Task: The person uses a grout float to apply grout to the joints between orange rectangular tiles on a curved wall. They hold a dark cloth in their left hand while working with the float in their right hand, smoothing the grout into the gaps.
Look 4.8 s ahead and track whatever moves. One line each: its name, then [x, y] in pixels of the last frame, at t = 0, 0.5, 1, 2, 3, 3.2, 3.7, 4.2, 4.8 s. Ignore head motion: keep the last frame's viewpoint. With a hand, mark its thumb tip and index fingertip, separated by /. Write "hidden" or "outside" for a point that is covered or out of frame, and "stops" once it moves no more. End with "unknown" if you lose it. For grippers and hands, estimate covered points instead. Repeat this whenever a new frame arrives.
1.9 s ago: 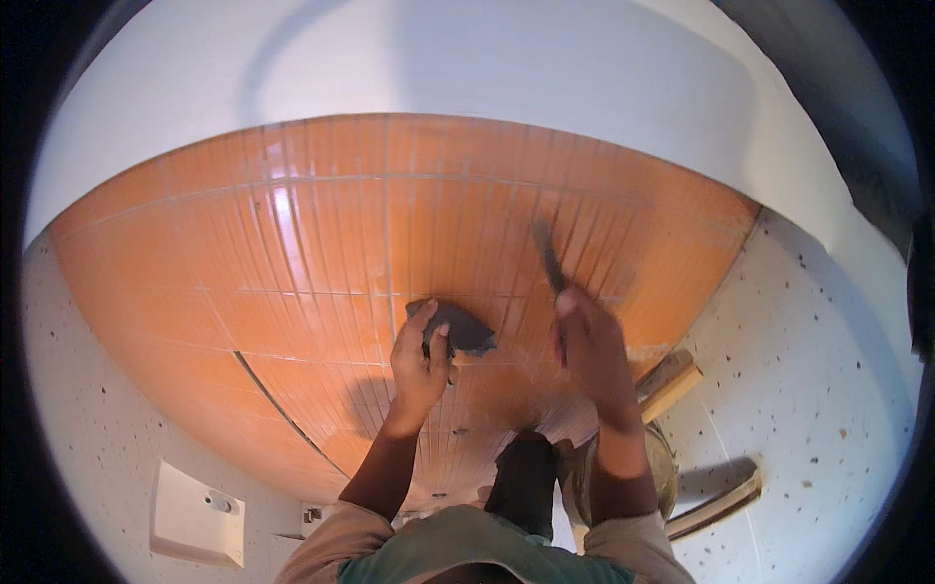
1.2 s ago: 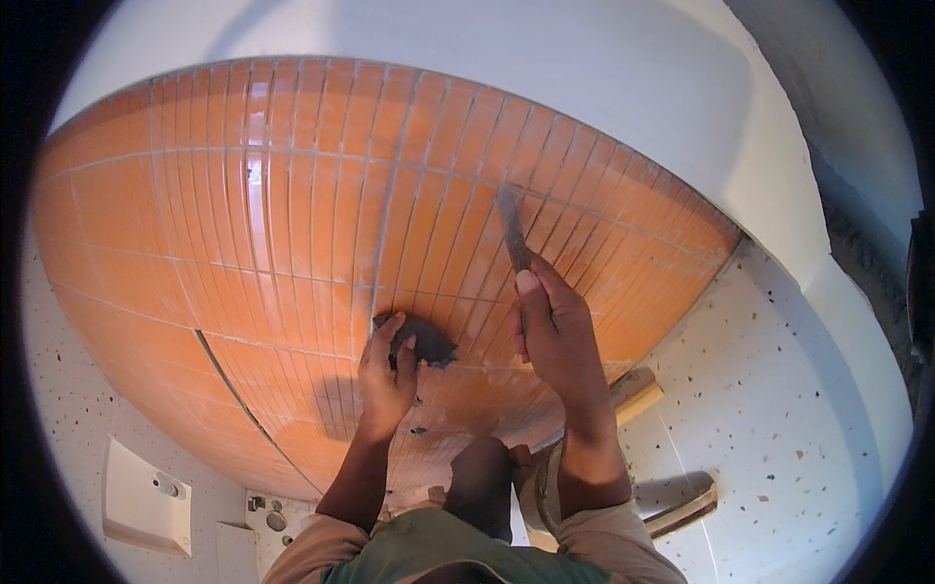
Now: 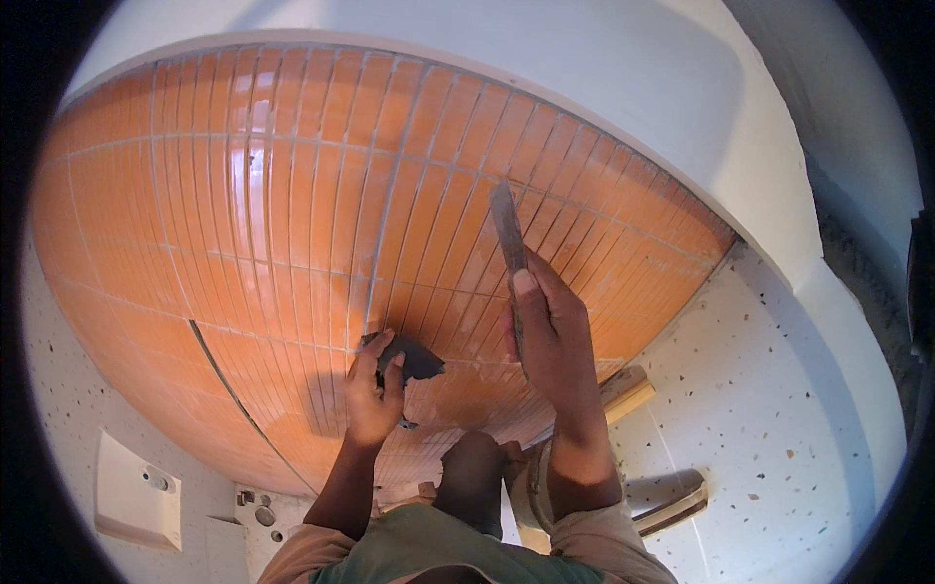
metal putty knife: [516, 260] [487, 293] [540, 238] [526, 223] [505, 215] [492, 226] [486, 241] [461, 230] [443, 274]
dark cloth: [412, 359] [406, 359] [405, 358] [414, 367] [431, 379] [427, 377] [429, 378] stops
left hand: [394, 360]/[386, 335] [389, 361]/[383, 337] [386, 359]/[379, 336] [401, 367]/[394, 344] [419, 377]/[414, 353] [417, 376]/[411, 353] [417, 376]/[411, 354] [424, 382]/[420, 359] [425, 385]/[421, 362]
right hand: [523, 278]/[510, 253] [499, 303]/[485, 290] [548, 248]/[533, 238] [534, 233]/[522, 220] [509, 225]/[497, 211] [500, 239]/[486, 223] [490, 269]/[479, 248] [467, 254]/[460, 227] [454, 288]/[446, 268]

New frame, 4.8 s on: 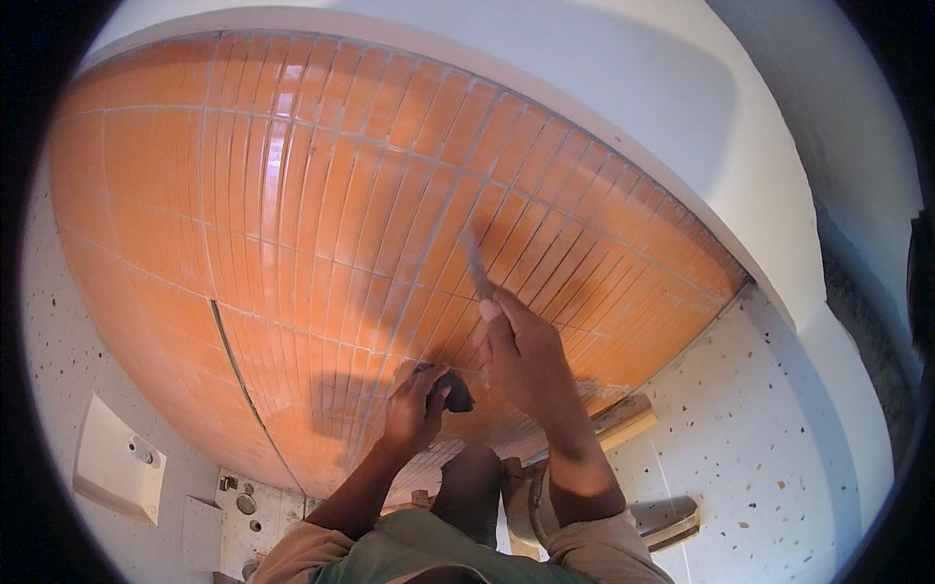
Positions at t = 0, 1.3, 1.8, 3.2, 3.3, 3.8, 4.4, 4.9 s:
metal putty knife: [484, 288] [521, 227] [466, 207] [443, 195] [438, 209] [409, 293] [409, 382] [354, 342]
dark cloth: [453, 391] [452, 395] [452, 396] [452, 396] [450, 396] [432, 407] [437, 409] [428, 419]
left hand: [443, 393]/[442, 370] [442, 396]/[440, 373] [443, 394]/[442, 373] [443, 397]/[443, 374] [441, 396]/[441, 373] [410, 373]/[425, 364] [414, 382]/[429, 386] [365, 339]/[371, 340]
right hand: [494, 302]/[486, 283] [524, 241]/[513, 229] [475, 230]/[467, 219] [448, 217]/[443, 202] [442, 234]/[440, 214] [421, 310]/[419, 290] [463, 405]/[469, 379] [458, 410]/[444, 410]

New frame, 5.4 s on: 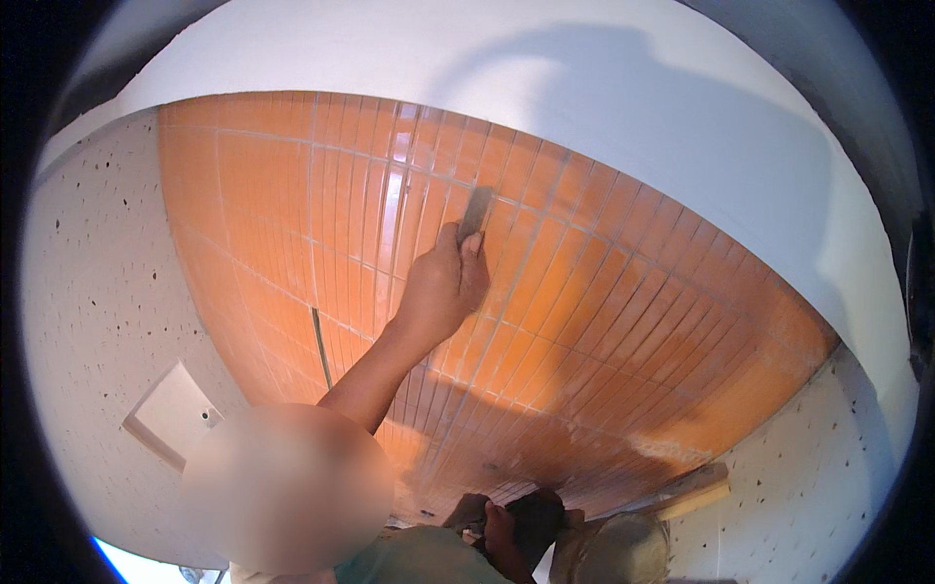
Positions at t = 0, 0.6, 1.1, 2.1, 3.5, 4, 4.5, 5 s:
metal putty knife: [469, 229] [435, 252] [427, 242] [425, 198] [425, 186] [404, 185] [408, 173] [401, 193]
left hand: [479, 245]/[467, 251] [444, 260]/[437, 270] [436, 248]/[424, 256] [428, 211]/[414, 210] [430, 207]/[415, 206] [401, 209]/[388, 209] [394, 197]/[384, 196] [387, 206]/[376, 207]

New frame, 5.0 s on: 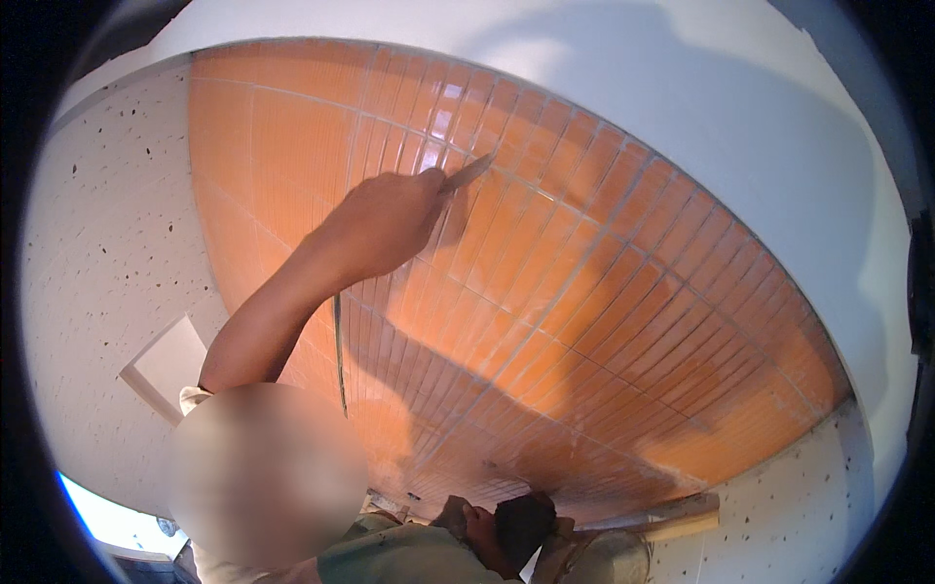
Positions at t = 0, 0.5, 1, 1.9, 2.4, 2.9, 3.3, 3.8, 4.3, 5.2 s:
metal putty knife: [454, 181] [427, 187] [428, 216] [399, 188] [383, 241] [497, 211] [502, 216] [493, 200] [492, 182] [540, 249]
left hand: [438, 193]/[425, 191] [434, 201]/[422, 203] [423, 237]/[409, 232] [396, 212]/[383, 213] [377, 255]/[366, 251] [494, 231]/[476, 226] [491, 241]/[474, 233] [488, 222]/[465, 223] [486, 205]/[465, 199] [516, 246]/[501, 236]

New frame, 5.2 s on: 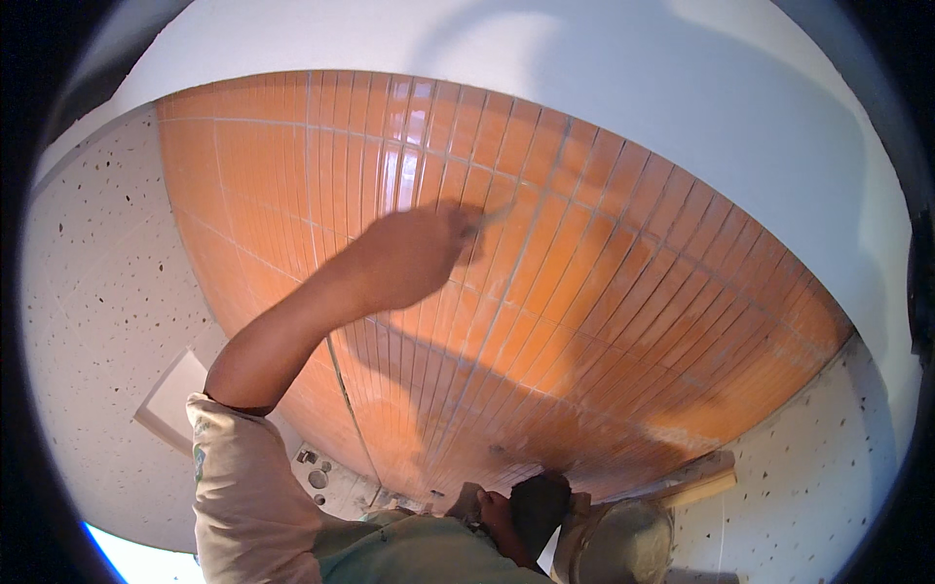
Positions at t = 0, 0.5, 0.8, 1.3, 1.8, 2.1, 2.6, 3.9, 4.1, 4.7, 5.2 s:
metal putty knife: [485, 220] [510, 386] [529, 460] [567, 443] [752, 410] [792, 366] [779, 366] [782, 362] [789, 360] [799, 343] [789, 349]
dark cloth: [467, 502] [473, 496] [480, 493] [595, 456] [596, 454] [621, 445] [620, 433] [611, 428] stops
left hand: [460, 221]/[445, 214] [512, 403]/[509, 386] [523, 471]/[528, 464] [571, 439]/[580, 435] [588, 451]/[595, 440] [620, 441]/[629, 429] [622, 421]/[631, 414] [612, 418]/[620, 406] stops
right hand: [478, 493]/[480, 499] [485, 487]/[483, 492] [529, 473]/[522, 468] [545, 480]/[573, 459] [736, 435]/[756, 417] [784, 379]/[801, 362] [770, 378]/[778, 383] [767, 371]/[778, 369] [776, 378]/[788, 373] [796, 361]/[803, 358] [786, 355]/[788, 361]

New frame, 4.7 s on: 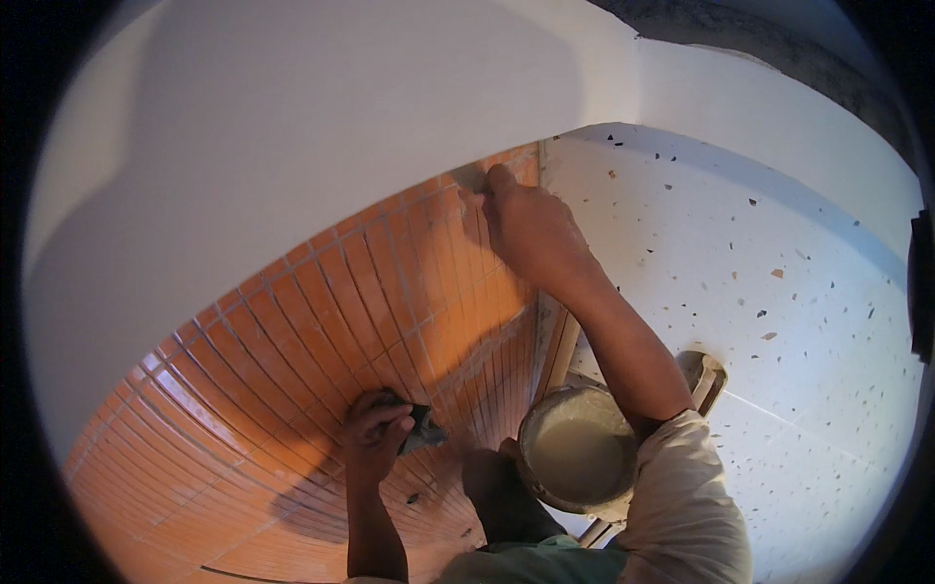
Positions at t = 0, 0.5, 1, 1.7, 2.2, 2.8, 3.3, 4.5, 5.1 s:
metal putty knife: [476, 184] [472, 199] [469, 211] [461, 206] [482, 189] [480, 205] [485, 200] [496, 197] [488, 239]
right hand: [489, 202]/[496, 189] [473, 208]/[486, 206] [457, 209]/[472, 207] [465, 232]/[474, 211] [474, 203]/[489, 200] [469, 204]/[478, 219] [476, 204]/[490, 214] [499, 212]/[509, 207] [488, 252]/[497, 240]

